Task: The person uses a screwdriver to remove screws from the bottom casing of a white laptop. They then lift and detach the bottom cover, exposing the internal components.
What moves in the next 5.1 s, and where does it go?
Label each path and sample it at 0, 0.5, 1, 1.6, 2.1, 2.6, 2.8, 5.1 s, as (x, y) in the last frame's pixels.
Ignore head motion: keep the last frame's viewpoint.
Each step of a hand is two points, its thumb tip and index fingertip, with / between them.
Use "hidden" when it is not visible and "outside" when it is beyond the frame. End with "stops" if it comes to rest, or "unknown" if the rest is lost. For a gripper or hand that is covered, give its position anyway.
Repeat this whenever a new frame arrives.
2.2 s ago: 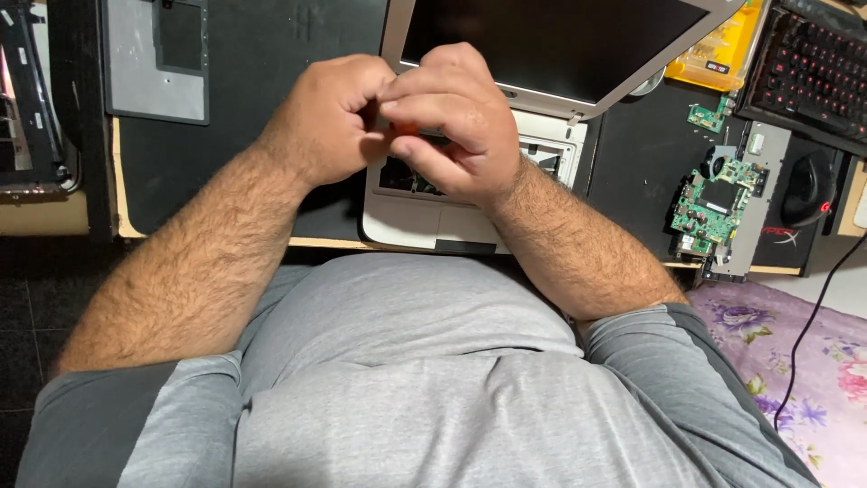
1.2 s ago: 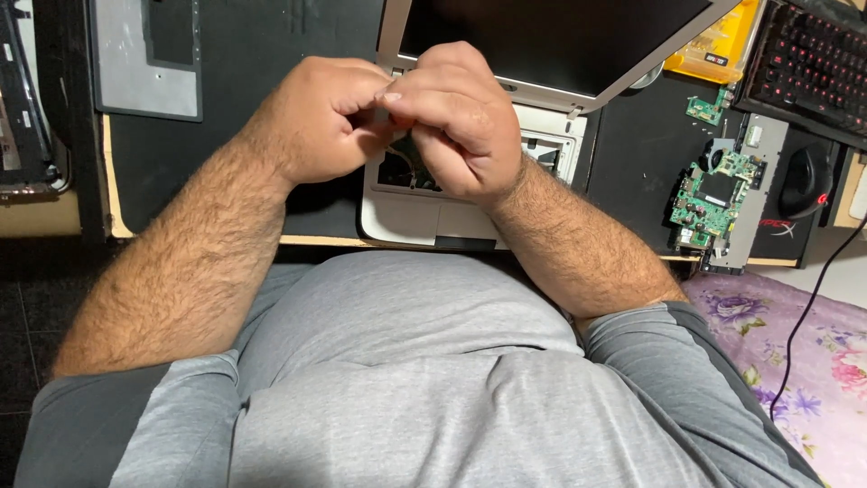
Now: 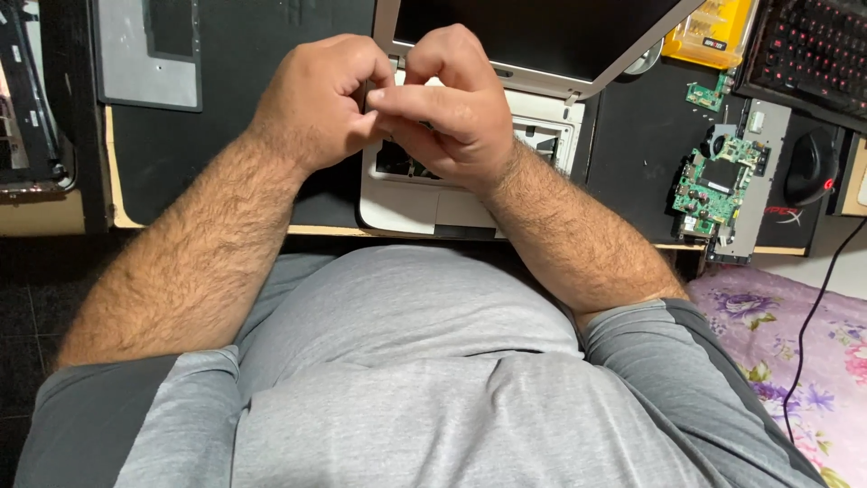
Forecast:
orange-handled screwdriver: hidden (398, 108) (400, 105) (418, 89) (430, 79) (424, 128) (417, 133) (696, 94)
left hand: (393, 113)/(381, 99) (412, 112)/(377, 103) (405, 111)/(387, 99) (364, 85)/(376, 84) (389, 98)/(393, 104) (398, 121)/(389, 126) (396, 114)/(389, 119) outside
right hand: (381, 105)/(373, 96) (380, 120)/(376, 80) (384, 116)/(384, 78) (414, 86)/(413, 56) (440, 82)/(444, 55) (406, 116)/(390, 114) (398, 112)/(386, 104) (725, 105)/(721, 82)

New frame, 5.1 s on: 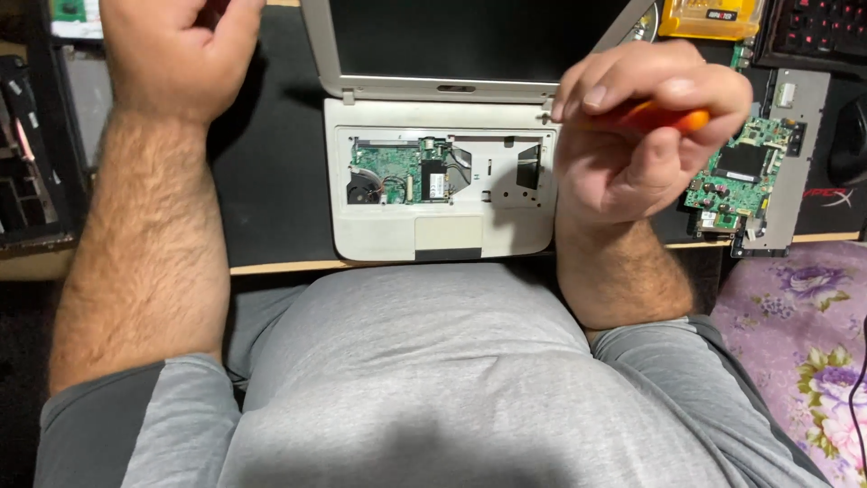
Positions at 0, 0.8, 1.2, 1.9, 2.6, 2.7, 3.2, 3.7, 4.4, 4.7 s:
orange-handled screwdriver: (639, 117) (725, 80) (652, 116) (595, 125) (579, 116) (578, 116) (578, 122) (591, 123) (598, 129) (601, 120)
left hand: outside/(208, 34) (325, 82)/(316, 79) (321, 85)/(313, 85) (318, 88)/(309, 89) (318, 83)/(305, 84) (317, 82)/(306, 82) (308, 82)/(296, 72) (455, 161)/(461, 115) (569, 141)/(587, 125) (565, 136)/(575, 115)
right hand: (671, 129)/(668, 101) (802, 81)/(789, 30) (649, 130)/(674, 101) (576, 129)/(589, 105) (594, 131)/(583, 108) (608, 128)/(594, 104) (583, 133)/(595, 116) (607, 124)/(609, 109) (585, 141)/(602, 114) (612, 125)/(603, 106)

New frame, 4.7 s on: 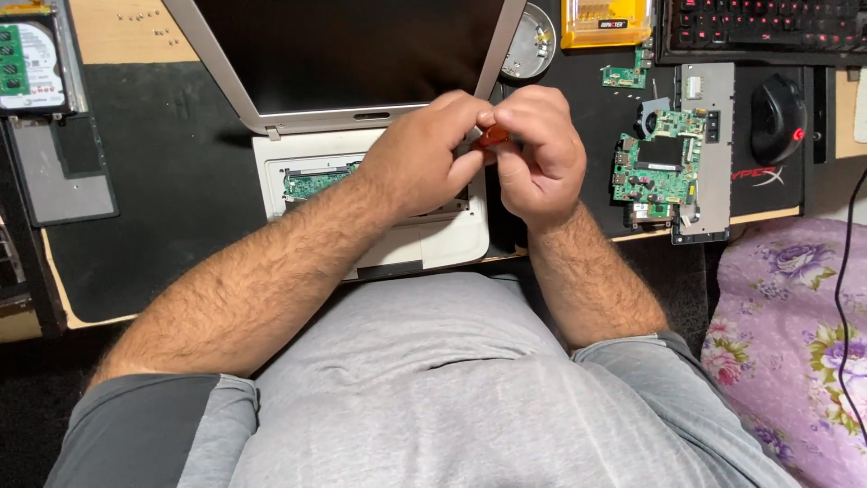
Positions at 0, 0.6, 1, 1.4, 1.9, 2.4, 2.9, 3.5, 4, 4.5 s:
orange-handled screwdriver: (492, 136) (493, 140) (491, 145) (488, 147) (484, 151) (487, 151) (490, 150) (493, 144) (495, 143) (531, 126)
left hand: (478, 153)/(484, 134) (471, 152)/(502, 130) (481, 157)/(491, 139) (485, 160)/(478, 142) (482, 161)/(477, 141) (481, 163)/(481, 139) (479, 163)/(481, 141) (480, 160)/(482, 144) (473, 165)/(464, 139) (463, 164)/(466, 139)
right hand: (503, 139)/(489, 123) (505, 138)/(493, 130) (485, 142)/(488, 127) (478, 161)/(484, 143) (481, 149)/(484, 139) (481, 151)/(484, 135) (480, 148)/(486, 132) (489, 144)/(491, 122) (484, 143)/(488, 119) (544, 125)/(564, 92)

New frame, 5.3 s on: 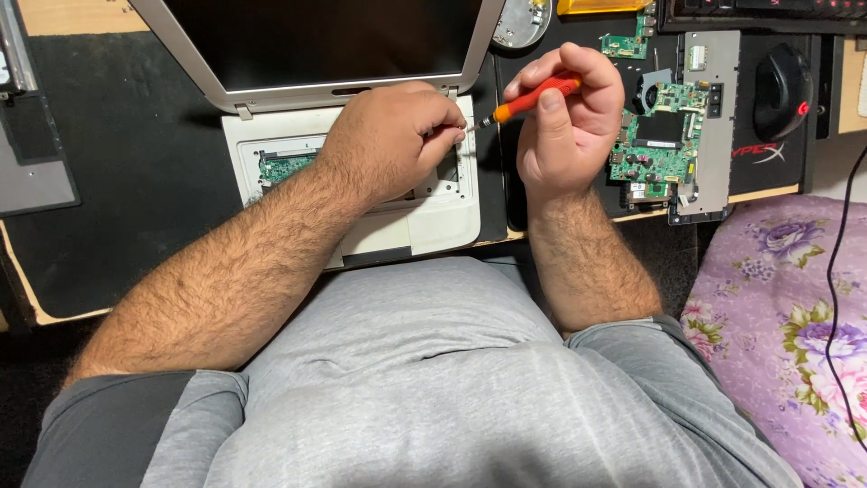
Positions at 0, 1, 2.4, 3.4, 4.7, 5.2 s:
orange-handled screwdriver: (528, 100) (496, 138) (487, 141) (507, 104) (495, 115) (499, 110)
left hand: (459, 133)/(456, 132) (472, 147)/(466, 149) (102, 19)/(111, 31) (183, 63)/(180, 59) (194, 434)/(205, 440) unknown
right hand: (548, 93)/(566, 55) (461, 150)/(471, 130) (451, 141)/(462, 136) (496, 105)/(494, 78) (486, 116)/(482, 97) (488, 118)/(486, 91)

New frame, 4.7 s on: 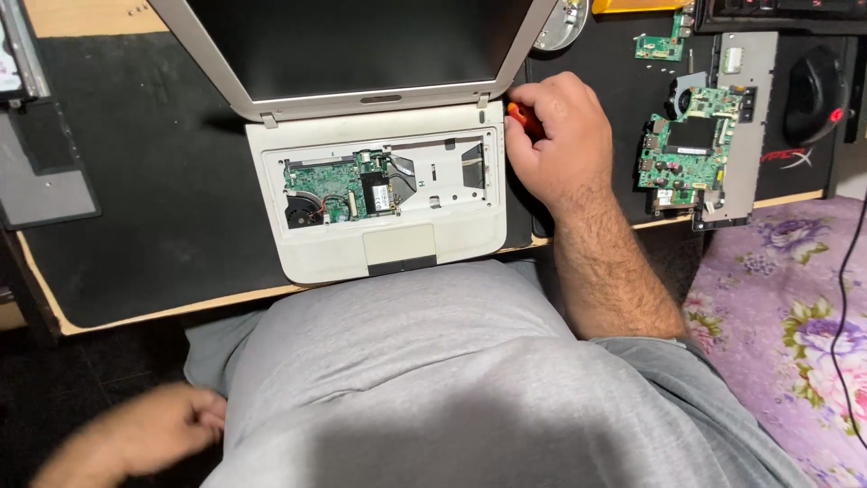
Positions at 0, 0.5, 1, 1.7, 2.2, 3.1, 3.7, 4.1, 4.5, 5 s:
orange-handled screwdriver: (523, 118) (535, 121) (548, 149) stops
white laptop palmrest cover: (383, 190) (383, 190) (383, 190) (383, 190) (383, 190) (396, 204) (393, 211) (393, 209) (395, 211) (396, 228)
right hand: (515, 121)/(512, 100) (523, 127)/(522, 100) (471, 252)/(471, 217) (444, 260)/(454, 215) (441, 261)/(455, 207) (488, 252)/(463, 209) (495, 266)/(488, 198) (509, 259)/(495, 210) (502, 266)/(491, 203) (483, 291)/(488, 228)

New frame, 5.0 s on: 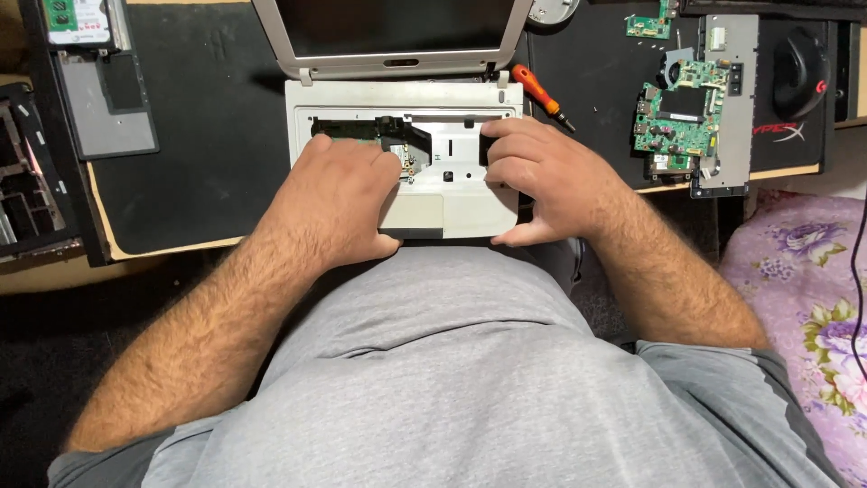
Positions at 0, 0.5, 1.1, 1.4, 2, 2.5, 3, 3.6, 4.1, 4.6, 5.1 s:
white laptop palmrest cover: (406, 160) (415, 149) (425, 181) (417, 158) (396, 157) (398, 155) (395, 161) (389, 164) (385, 165) (384, 170) (381, 176)
left hand: (383, 227)/(382, 189) (397, 240)/(398, 174) (376, 352)/(363, 322) (374, 307)/(388, 267) (362, 221)/(377, 189) (381, 232)/(391, 198) (385, 239)/(400, 202) (382, 271)/(400, 219) (381, 273)/(398, 222) (377, 293)/(400, 221) (411, 308)/(411, 226)
right hand: (485, 240)/(490, 180) (480, 246)/(500, 187) (487, 274)/(510, 212) (483, 286)/(516, 226) (456, 287)/(488, 232) (414, 240)/(415, 210) (411, 209)/(408, 208) (409, 221)/(407, 218) (407, 222)/(408, 219) (410, 226)/(410, 224) (426, 226)/(411, 229)

